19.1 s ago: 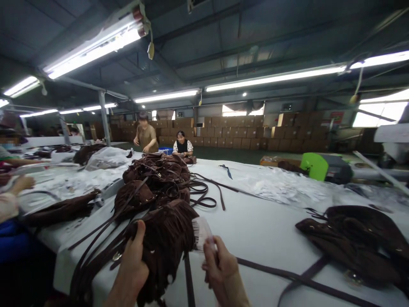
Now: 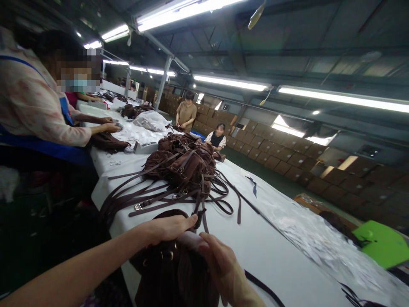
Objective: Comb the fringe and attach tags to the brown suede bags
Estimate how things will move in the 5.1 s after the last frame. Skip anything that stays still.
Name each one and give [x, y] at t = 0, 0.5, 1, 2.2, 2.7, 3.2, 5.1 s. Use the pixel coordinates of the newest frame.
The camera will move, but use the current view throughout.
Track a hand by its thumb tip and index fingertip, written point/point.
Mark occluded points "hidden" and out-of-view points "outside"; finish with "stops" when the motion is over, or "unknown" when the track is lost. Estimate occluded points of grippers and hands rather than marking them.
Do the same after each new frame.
brown suede fringed bag: [174, 266] [169, 259] [176, 257] [180, 256] [187, 262] [180, 250] [183, 254]
pale pink comb brush: [193, 243] [187, 273] [206, 255] hidden [241, 249] [197, 235] hidden
left hand: [201, 215]/[191, 239] [198, 211]/[183, 229] [195, 206]/[192, 214] [197, 228]/[195, 229] [203, 227]/[207, 228] [199, 207]/[207, 195] [206, 220]/[205, 217]
right hand: [203, 248]/[195, 238] [196, 279]/[189, 270] [211, 258]/[203, 256] unknown

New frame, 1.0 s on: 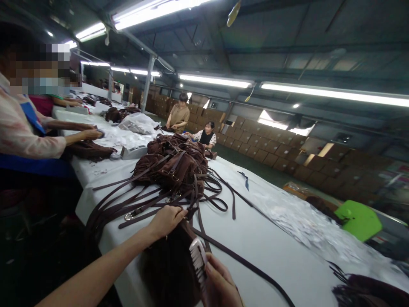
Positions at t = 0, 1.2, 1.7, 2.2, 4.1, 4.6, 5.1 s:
brown suede fringed bag: [170, 266] [176, 263] [182, 269] [173, 259] [177, 263] [170, 263] [165, 263]
pale pink comb brush: [199, 261] hidden [236, 247] [190, 239] hidden [178, 236] [194, 257]
left hand: [187, 210]/[185, 218] [191, 230]/[190, 232] [197, 231]/[201, 230] [191, 210]/[198, 197] [198, 223]/[198, 220] unknown

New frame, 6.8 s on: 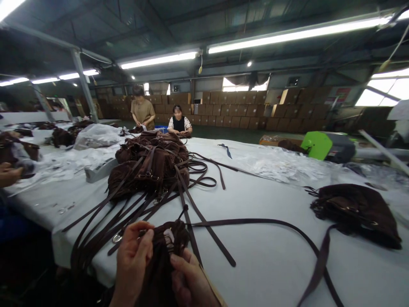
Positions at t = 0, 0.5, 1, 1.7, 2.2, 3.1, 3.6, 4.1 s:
brown suede fringed bag: [161, 266] [156, 261] [152, 257] [146, 256] [154, 253] [154, 243] [160, 253] [158, 254]
pale pink comb brush: [171, 243] [174, 249] [184, 283] [225, 272] [226, 276] [205, 260] [189, 249] hidden
right hand: [172, 253]/[167, 249] [178, 255]/[169, 236] [192, 287]/[189, 270] [227, 272]/[226, 266] [231, 274]/[225, 270] unknown

